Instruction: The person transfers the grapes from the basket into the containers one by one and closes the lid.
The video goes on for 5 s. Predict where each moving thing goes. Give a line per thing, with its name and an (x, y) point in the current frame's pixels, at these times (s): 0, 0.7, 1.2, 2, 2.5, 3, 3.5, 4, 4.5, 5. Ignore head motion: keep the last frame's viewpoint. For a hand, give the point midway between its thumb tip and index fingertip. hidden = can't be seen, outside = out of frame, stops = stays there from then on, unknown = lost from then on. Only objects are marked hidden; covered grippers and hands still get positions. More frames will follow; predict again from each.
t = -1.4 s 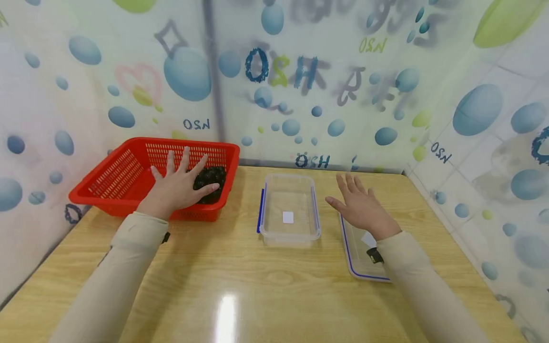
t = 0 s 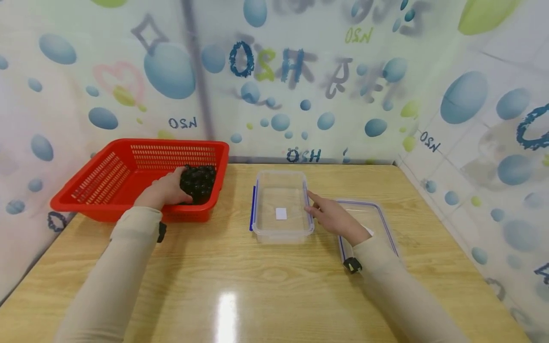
bunch of dark grapes: (196, 188) (194, 188) (194, 187) (201, 163) (281, 179) (289, 191) (294, 188) (291, 189) (287, 191) (284, 184)
left hand: (184, 183) (181, 184) (179, 186) (189, 150) (270, 172) (280, 184) (291, 184) (294, 187) (292, 180) (221, 151)

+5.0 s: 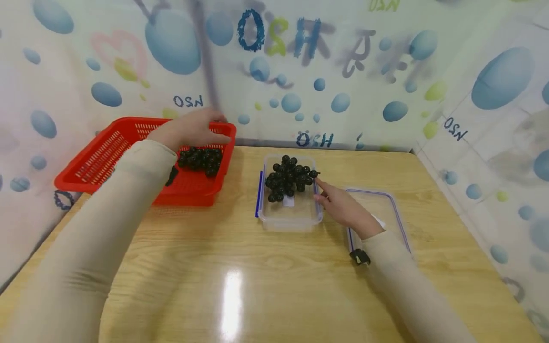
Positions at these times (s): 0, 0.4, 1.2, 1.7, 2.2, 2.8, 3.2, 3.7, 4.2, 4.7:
bunch of dark grapes: (202, 160) (207, 161) (205, 146) (204, 135) (263, 154) (300, 199) stops
left hand: (227, 135) (213, 153) unknown
right hand: (310, 186) (311, 187) (311, 186) (312, 186) (312, 185) (311, 185) (310, 186) (310, 186) (310, 185) (343, 182)

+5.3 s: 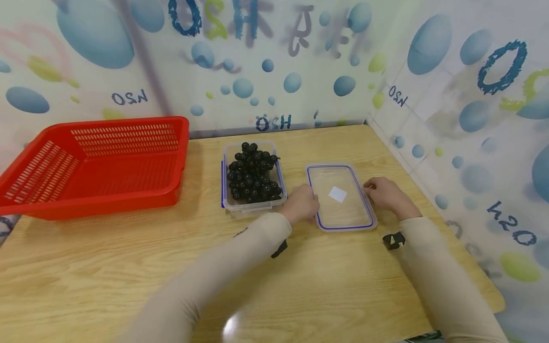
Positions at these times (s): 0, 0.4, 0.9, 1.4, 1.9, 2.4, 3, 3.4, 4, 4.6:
clear plastic lid with blue rim: (340, 196) (349, 195) (280, 157) (249, 156) (248, 142) (252, 166) stops
left hand: (310, 202) (313, 198) (244, 155) (213, 150) (207, 137) (221, 157) (222, 164) (222, 161) (220, 164) (214, 166)
right hand: (361, 188) (370, 187) (308, 152) (276, 146) (281, 135) (275, 160) (270, 163) stops

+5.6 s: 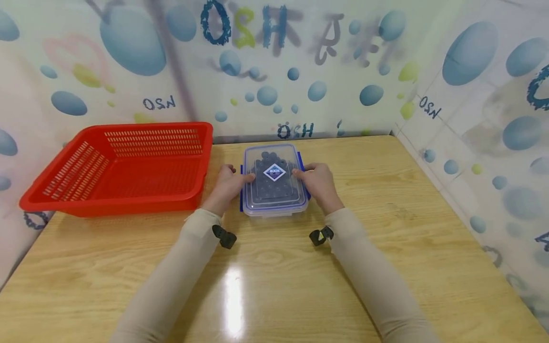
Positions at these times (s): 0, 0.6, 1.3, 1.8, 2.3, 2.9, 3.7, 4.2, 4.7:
left hand: (236, 170) (240, 169) (244, 169) (242, 170) (243, 170) (243, 169) (239, 170) (243, 170) (243, 161)

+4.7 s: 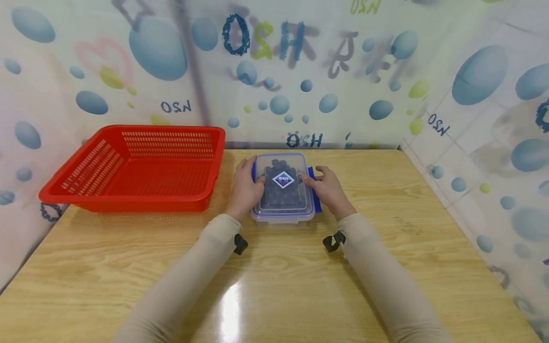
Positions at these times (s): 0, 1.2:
left hand: (254, 166) (274, 183)

